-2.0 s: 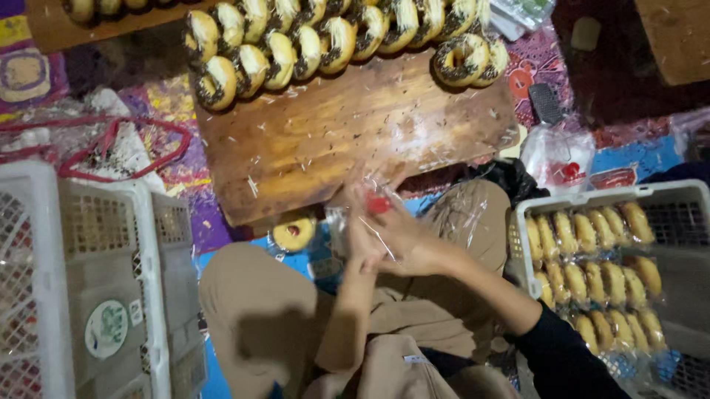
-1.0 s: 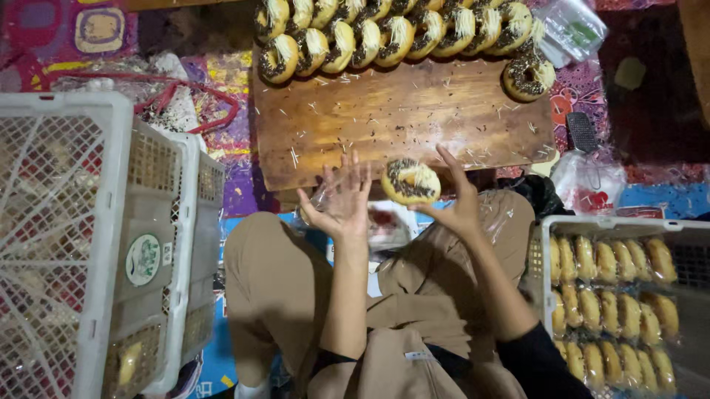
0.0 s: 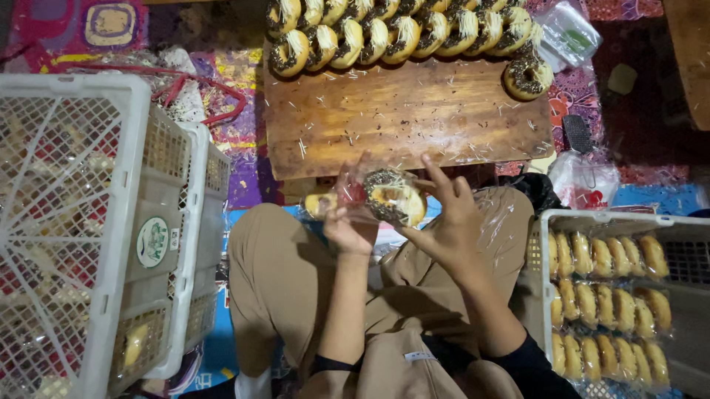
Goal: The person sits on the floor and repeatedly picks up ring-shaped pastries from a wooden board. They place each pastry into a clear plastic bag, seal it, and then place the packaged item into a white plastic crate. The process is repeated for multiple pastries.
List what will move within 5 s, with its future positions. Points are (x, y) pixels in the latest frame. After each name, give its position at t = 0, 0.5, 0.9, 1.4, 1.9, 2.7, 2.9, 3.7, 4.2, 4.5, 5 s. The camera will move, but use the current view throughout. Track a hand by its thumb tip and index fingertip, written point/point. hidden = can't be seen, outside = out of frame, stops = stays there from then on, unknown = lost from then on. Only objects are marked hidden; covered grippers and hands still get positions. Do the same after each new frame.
chocolate and cheese topped donut: (395, 198) (383, 201) (378, 202) (377, 194) (396, 203) (407, 232) (406, 226) (365, 210) (378, 213) (339, 235) (296, 255)
clear plastic bag with red logo: (357, 195) (360, 197) (354, 193) (373, 193) (391, 203) (400, 241) (400, 235) (368, 216) (376, 219) (340, 238) (296, 258)
left hand: (336, 204)/(341, 167) (343, 198)/(353, 161) (365, 206)/(382, 180) (365, 202)/(386, 176) (364, 214)/(352, 195) (385, 245)/(384, 237) (383, 248)/(379, 245) (373, 243)/(367, 245) (368, 240)/(366, 235) (313, 217)/(319, 217) (276, 266)/(272, 271)
right hand: (399, 225)/(428, 158) (388, 230)/(419, 166) (395, 233)/(422, 170) (395, 226)/(425, 171) (403, 216)/(406, 189) (422, 238)/(407, 228) (396, 259)/(392, 243) (406, 250)/(401, 234) (433, 202)/(430, 187) (417, 236)/(410, 203) (324, 251)/(323, 255)

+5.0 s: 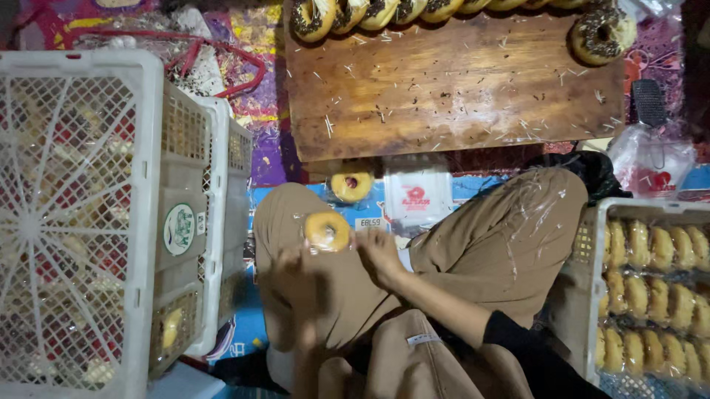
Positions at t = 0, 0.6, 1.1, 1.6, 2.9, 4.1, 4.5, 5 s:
chocolate and cheese topped donut: (327, 233) (356, 183) stops
chocolate and cheese topped donut: (601, 35) (601, 35) (601, 35) (601, 35) (407, 169) (389, 252) (407, 229) (372, 254)
clear plastic bag with red logo: (327, 235) (358, 184) (352, 181) stops
clear plastic bag with red logo: (417, 197) (410, 195) (424, 195) (448, 163) (403, 170) (400, 262) (408, 235) (373, 256)
left hand: (307, 243)/(303, 247) (351, 187)/(341, 170) (435, 189)/(421, 168) (415, 143)/(426, 137) (376, 176)/(388, 146) (399, 273)/(395, 273) (408, 265)/(404, 267) (337, 225)/(336, 216)
right hand: (355, 228)/(354, 231) (421, 180)/(423, 179) (441, 211)/(436, 201) (472, 211)/(471, 153) (429, 201)/(466, 135) (497, 183)/(491, 172) (430, 276)/(419, 258) (435, 237)/(422, 200)

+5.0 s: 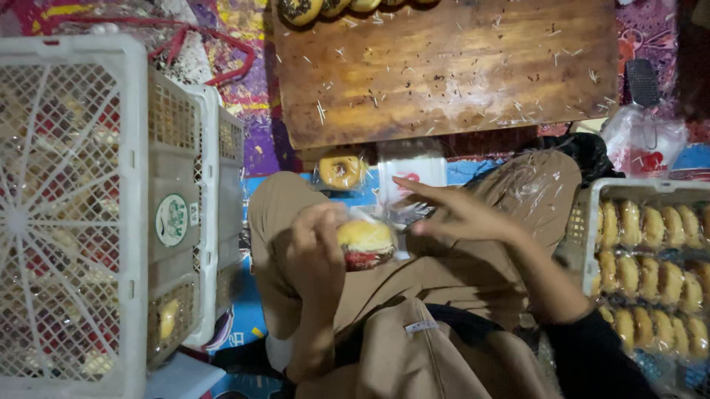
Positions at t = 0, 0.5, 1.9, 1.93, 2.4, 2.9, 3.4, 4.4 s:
chocolate and cheese topped donut: (341, 171) (341, 171) (313, 272) (316, 270) (536, 288) (604, 398) hidden hidden
chocolate and cheese topped donut: (364, 243) (318, 231) (324, 298) (326, 297) (531, 315) outside hidden hidden
bagged donut: hidden hidden (304, 250) (307, 248) (530, 257) (575, 394) hidden hidden
clear plastic bag with red logo: (341, 171) (341, 171) (313, 272) (316, 270) (536, 288) (604, 398) hidden hidden
clear plastic bag with red logo: (364, 244) (319, 233) (330, 296) (332, 295) (517, 312) outside hidden hidden
clear plastic bag with red logo: (412, 181) (412, 181) (412, 181) (412, 181) (412, 181) (412, 181) (412, 181) (422, 203)
left hand: (328, 214)/(327, 204) (301, 247)/(299, 254) (344, 316)/(305, 257) (348, 315)/(309, 256) (470, 327)/(473, 268) (433, 267)/(437, 237) (401, 234)/(389, 204) (438, 192)/(438, 196)
right hand: (428, 224)/(415, 187) (349, 233)/(351, 238) (338, 300)/(307, 243) (331, 289)/(305, 245) (514, 328)/(557, 274) outside/(616, 391) (561, 277)/(565, 261) (446, 221)/(435, 206)

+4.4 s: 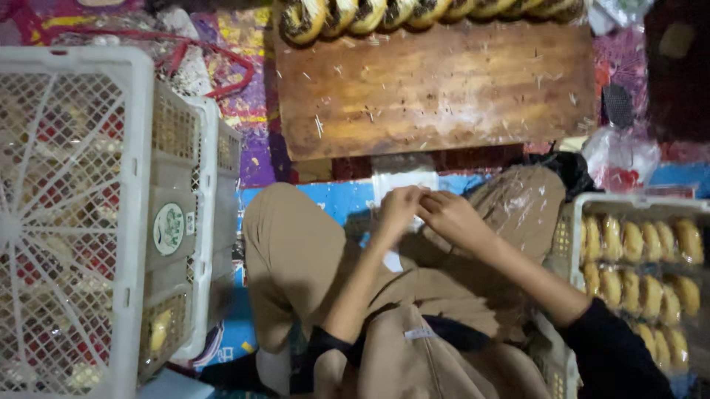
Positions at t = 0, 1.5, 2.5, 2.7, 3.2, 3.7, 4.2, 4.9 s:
chocolate and cheese topped donut: (303, 20) (337, 173) (431, 213) (409, 225) (352, 236) (321, 232) (351, 179) (352, 174)
clear plastic bag with red logo: (408, 202) (326, 172) (428, 219) (410, 229) (352, 238) (322, 235) (351, 181) (352, 174)
clear plastic bag with red logo: hidden hidden hidden (417, 188) (417, 188) (417, 188) (399, 193) (263, 166)
left hand: (423, 192)/(424, 196) (287, 180)/(303, 148) (408, 239)/(402, 238) (403, 248)/(400, 242) (315, 210)/(314, 209) (304, 235)/(297, 245) (361, 186)/(345, 175) (251, 167)/(261, 162)
right hand: (431, 219)/(421, 204) (344, 202)/(361, 154) (420, 252)/(416, 239) (431, 235)/(429, 225) (375, 209)/(372, 197) (375, 209)/(379, 213) (407, 198)/(409, 192) (347, 131)/(336, 101)

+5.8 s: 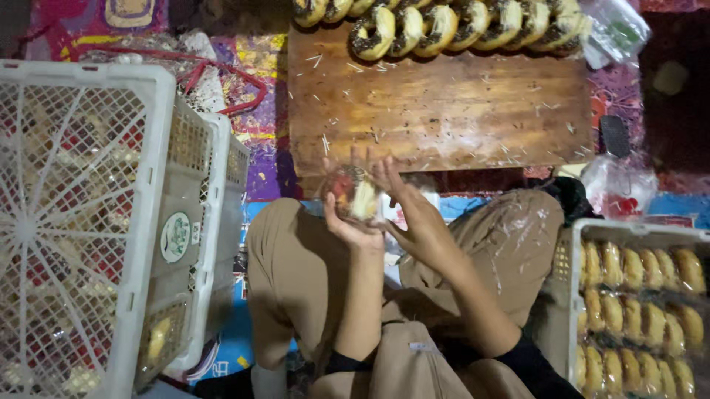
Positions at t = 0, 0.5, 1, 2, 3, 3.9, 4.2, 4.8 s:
chocolate and cheese topped donut: (355, 196) (440, 278) (423, 236) (330, 238) (360, 188) (352, 198) stops
chocolate and cheese topped donut: (372, 34) (372, 34) (372, 34) (372, 34) (372, 34) (372, 34) (366, 43) (380, 191)
clear plastic bag with red logo: (348, 192) (450, 284) (432, 248) (332, 240) (360, 188) (352, 198) stops
clear plastic bag with red logo: (397, 208) (397, 208) (397, 208) (397, 208) (412, 201) (285, 162) (277, 168) (370, 185)
left hand: (331, 201)/(330, 167) (414, 236)/(406, 223) (410, 255)/(408, 249) (308, 237)/(304, 243) (401, 201)/(383, 180) (267, 159)/(281, 148) (248, 167)/(273, 144) (360, 188)/(370, 171)
right hand: (379, 222)/(396, 161) (446, 246)/(426, 207) (436, 257)/(430, 244) (385, 222)/(383, 225) (421, 203)/(421, 200) (372, 107)/(375, 73) (371, 78)/(372, 8) (397, 219)/(417, 159)

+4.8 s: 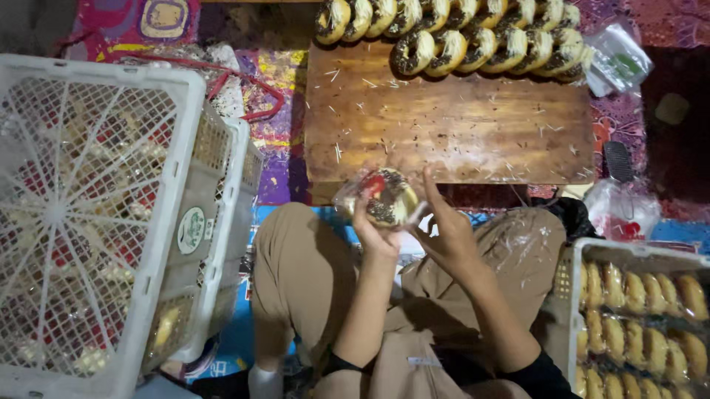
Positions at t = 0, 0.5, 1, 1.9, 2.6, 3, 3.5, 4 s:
chocolate and cheese topped donut: (387, 198) (437, 233) (448, 229) (334, 230) (359, 210) stops
chocolate and cheese topped donut: (413, 53) (413, 53) (413, 53) (413, 53) (413, 53) (413, 53) (413, 53) (403, 83)
clear plastic bag with red logo: (378, 193) (432, 234) (446, 235) (335, 232) (359, 210) stops
clear plastic bag with red logo: (416, 232) (416, 232) (416, 232) (416, 232) (407, 241) (407, 228) (373, 198) (295, 189)
left hand: (369, 195)/(378, 181) (397, 232)/(387, 213) (437, 254)/(435, 248) (312, 250)/(307, 249) (347, 217)/(337, 212) (407, 230)/(406, 226) (343, 199)/(355, 195) (263, 193)/(288, 186)
right hand: (402, 226)/(424, 170) (431, 241)/(434, 206) (448, 260)/(448, 242) (366, 240)/(362, 243) (413, 232)/(415, 225) (418, 245)/(417, 234) (372, 260)/(357, 213) (406, 108)/(407, 51)

